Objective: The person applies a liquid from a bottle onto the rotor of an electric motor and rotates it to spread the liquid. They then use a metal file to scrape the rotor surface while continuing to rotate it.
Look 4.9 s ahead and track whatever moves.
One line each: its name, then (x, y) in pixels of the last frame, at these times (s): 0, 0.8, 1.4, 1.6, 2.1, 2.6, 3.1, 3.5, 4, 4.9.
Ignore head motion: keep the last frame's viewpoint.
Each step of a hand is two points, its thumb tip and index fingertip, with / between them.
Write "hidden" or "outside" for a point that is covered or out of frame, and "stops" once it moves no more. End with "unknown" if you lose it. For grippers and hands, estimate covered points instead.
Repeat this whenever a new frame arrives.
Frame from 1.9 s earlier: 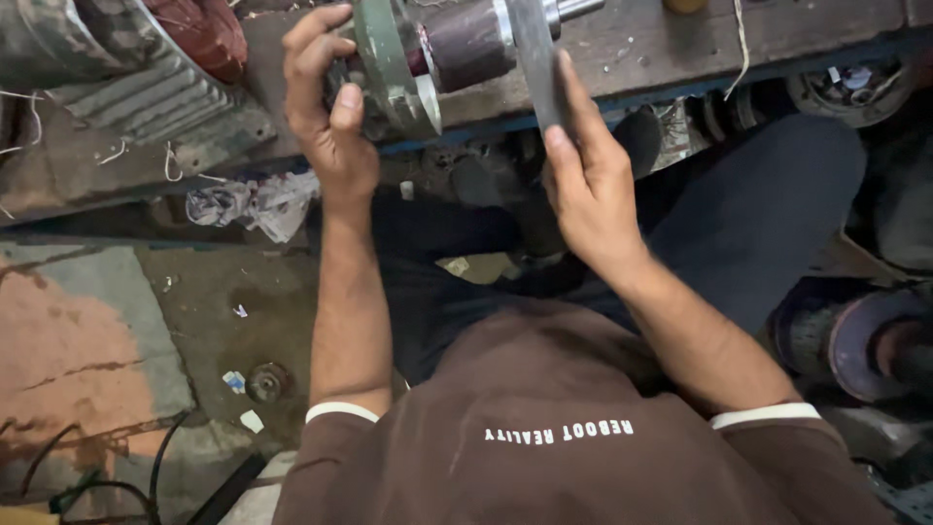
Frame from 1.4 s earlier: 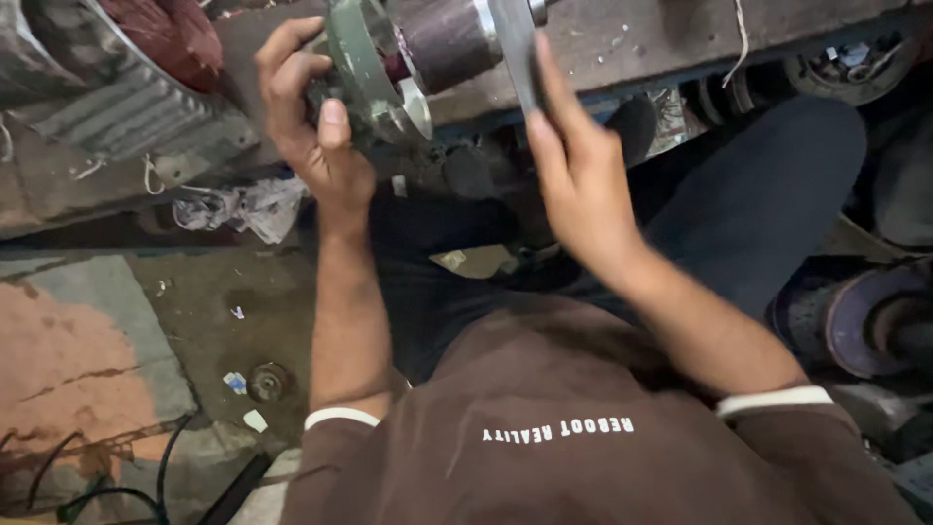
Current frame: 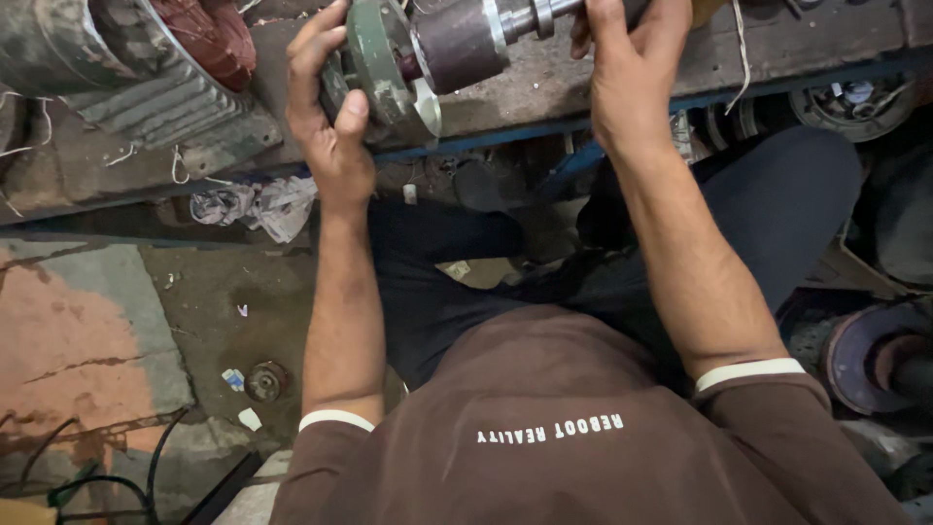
motor rotor with green end housing: (418, 58) (438, 62) (439, 63) (441, 58) (427, 50) (416, 62) (421, 53) (422, 52) (424, 57) (444, 43)
flat metal file: hidden (549, 71) (536, 58) (538, 72) (632, 47) (605, 45) (612, 54) (636, 58) (533, 66) (531, 16)
left hand: (359, 99)/(344, 32) (382, 104)/(361, 46) (386, 110)/(370, 62) (376, 94)/(364, 46) (343, 70)/(336, 16) (324, 81)/(310, 37) (316, 75)/(314, 51) (307, 61)/(318, 67) (316, 65)/(322, 60) (341, 75)/(340, 22)
right hand: outside (558, 144)/(579, 74) (564, 152)/(573, 88) (566, 178)/(577, 116) (619, 137)/(645, 83) (618, 110)/(692, 41) (609, 120)/(650, 71) (622, 128)/(652, 72) (549, 168)/(568, 100) (542, 133)/(565, 60)

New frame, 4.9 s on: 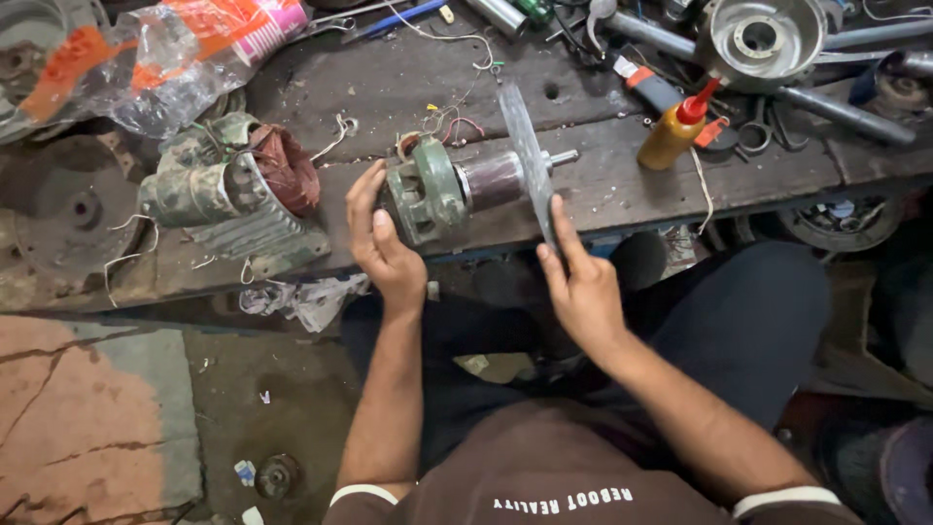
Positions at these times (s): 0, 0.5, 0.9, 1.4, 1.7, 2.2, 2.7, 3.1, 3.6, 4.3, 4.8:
motor rotor with green end housing: (461, 187) (482, 179) (487, 184) (461, 196) (453, 191) stops
flat metal file: (529, 163) (541, 179) (545, 184) (544, 223) (510, 144) (514, 159) (525, 183) (636, 230) (565, 181) (602, 154) (602, 154)
amber oil bottle with red nozzle: (672, 134) (672, 134) (672, 134) (672, 134) (672, 134) (672, 134) (672, 134) (672, 134) (672, 134) (672, 134) (675, 111)
left hand: (380, 211)/(382, 173) (401, 195)/(400, 161) (445, 199)/(421, 160) (413, 215)/(398, 175) (406, 216)/(391, 175) (409, 215)/(398, 174) (403, 213)/(395, 171) (405, 219)/(396, 177) (407, 215)/(398, 175) (397, 205)/(385, 162) (399, 204)/(386, 160)
right hand: (542, 248)/(557, 195) (544, 260)/(562, 207) (542, 267)/(566, 208) (544, 298)/(565, 245) (530, 251)/(545, 199) (536, 260)/(548, 208) (538, 277)/(551, 227) (625, 321)/(656, 276) (573, 269)/(591, 218) (660, 169)/(733, 122) (668, 124)/(655, 90)

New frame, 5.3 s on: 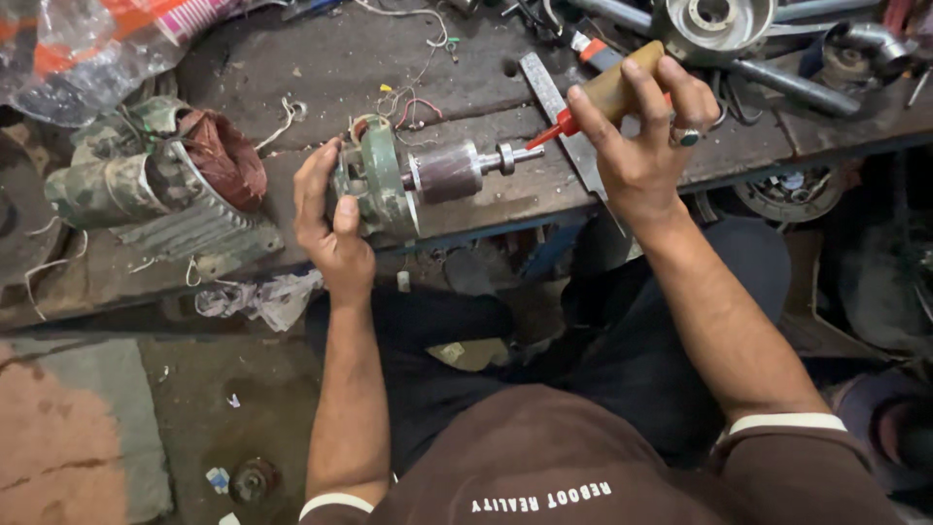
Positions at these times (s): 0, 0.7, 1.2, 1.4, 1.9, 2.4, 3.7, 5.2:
amber oil bottle with red nozzle: (615, 90) (625, 95) (618, 86) (617, 89) (614, 87) (593, 83) (633, 106) (633, 106)
right hand: (609, 101)/(571, 88) (606, 109)/(581, 100) (611, 95)/(577, 87) (601, 98)/(572, 91) (598, 96)/(568, 89) (584, 95)/(552, 85) (555, 121)/(563, 151) (546, 158)/(542, 129)

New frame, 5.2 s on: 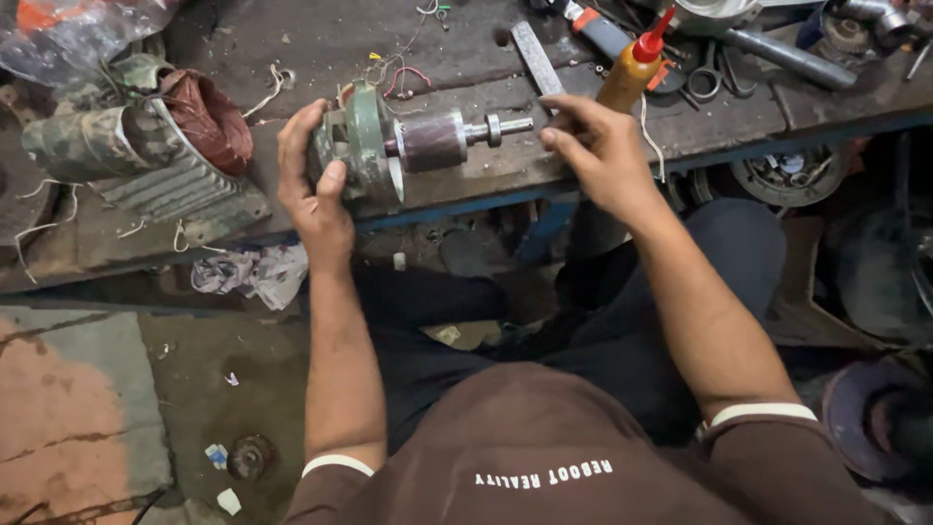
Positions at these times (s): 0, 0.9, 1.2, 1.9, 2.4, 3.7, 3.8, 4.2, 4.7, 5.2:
amber oil bottle with red nozzle: (630, 77) (630, 77) (630, 77) (638, 69) (613, 68) (616, 73) (616, 70) (603, 73) (622, 69) (623, 69)
left hand: (339, 163)/(319, 111) (359, 186)/(329, 124) (358, 185)/(329, 125) (351, 181)/(322, 128) stops
right hand: (547, 136)/(544, 107) (534, 140)/(534, 129) (539, 128)/(542, 128) (623, 93)/(631, 42) (596, 77)/(569, 68) (582, 78)/(563, 75) (590, 71)/(570, 67) (577, 81)/(557, 73) (596, 74)/(574, 65) (602, 95)/(630, 36)

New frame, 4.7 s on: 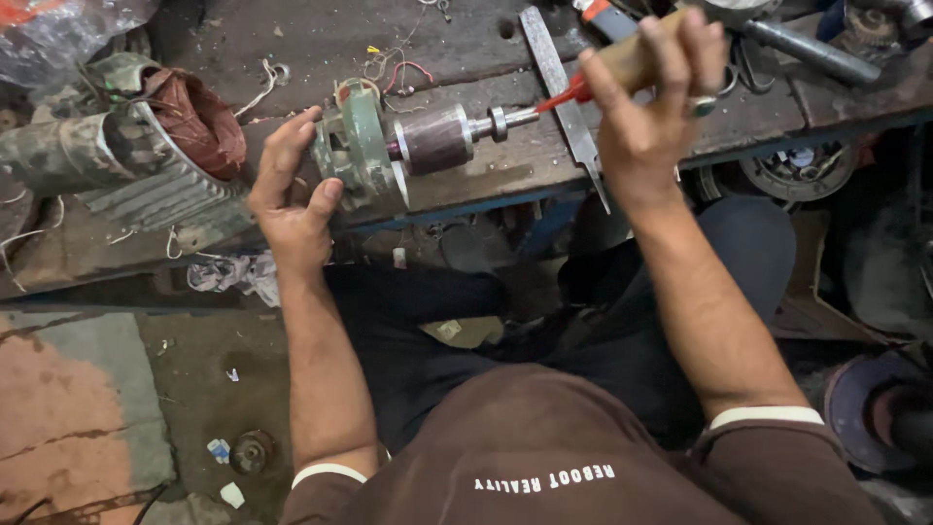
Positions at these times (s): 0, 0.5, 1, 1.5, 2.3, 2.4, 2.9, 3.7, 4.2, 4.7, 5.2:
amber oil bottle with red nozzle: (630, 61) (630, 60) (633, 71) (633, 71) (633, 71) (633, 71) (626, 62) (626, 88) (624, 89) (651, 70) (664, 80)
right hand: (601, 65)/(579, 56) (607, 87)/(638, 25) (621, 106)/(638, 88) (546, 112)/(534, 114) (553, 112)/(560, 110) (593, 101)/(625, 92) (618, 83)/(636, 37) (603, 85)/(586, 85) (596, 92)/(580, 89) (618, 96)/(669, 49) (583, 173)/(615, 145)

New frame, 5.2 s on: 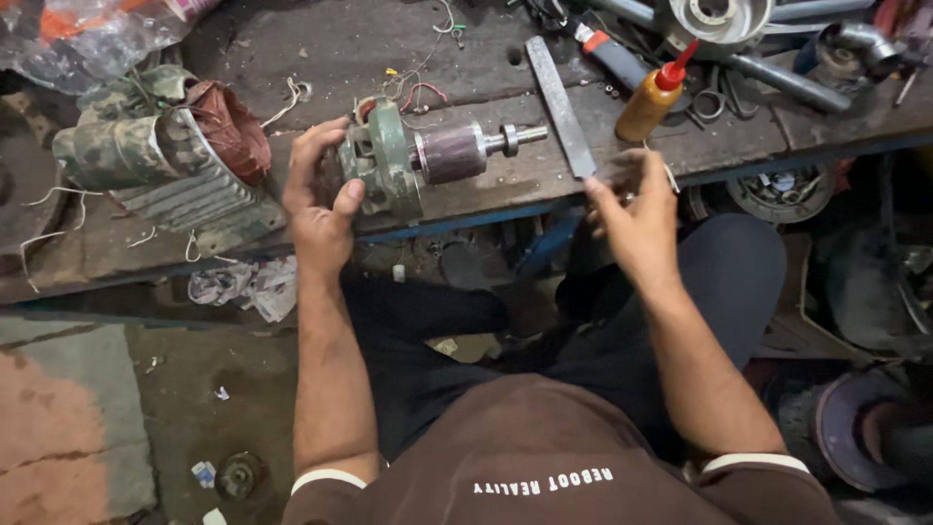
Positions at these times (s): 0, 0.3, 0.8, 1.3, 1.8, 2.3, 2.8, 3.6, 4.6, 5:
motor rotor with green end housing: (420, 157) (411, 156) (417, 162) (425, 159) (429, 162) (429, 162) (436, 149) (438, 157) (439, 156) (450, 160)
flat metal file: (564, 117) (559, 136) (578, 150) (525, 116) (576, 109) (566, 146) (584, 138) (557, 165) (544, 157) (543, 122)
left hand: (362, 185)/(340, 135) (351, 182)/(335, 138) (368, 187)/(360, 141) (385, 186)/(371, 145) (383, 193)/(375, 155) (378, 192)/(372, 151) (386, 176)/(376, 129) (386, 164)/(381, 131) (389, 171)/(383, 131) (401, 174)/(394, 135)
right hand: (588, 186)/(617, 161) (579, 214)/(598, 166) (584, 217)/(601, 181) (548, 212)/(561, 164) (579, 211)/(598, 165) (596, 182)/(632, 137) (570, 199)/(601, 153) (557, 245)/(574, 186) (548, 240)/(556, 189) (544, 201)/(552, 151)

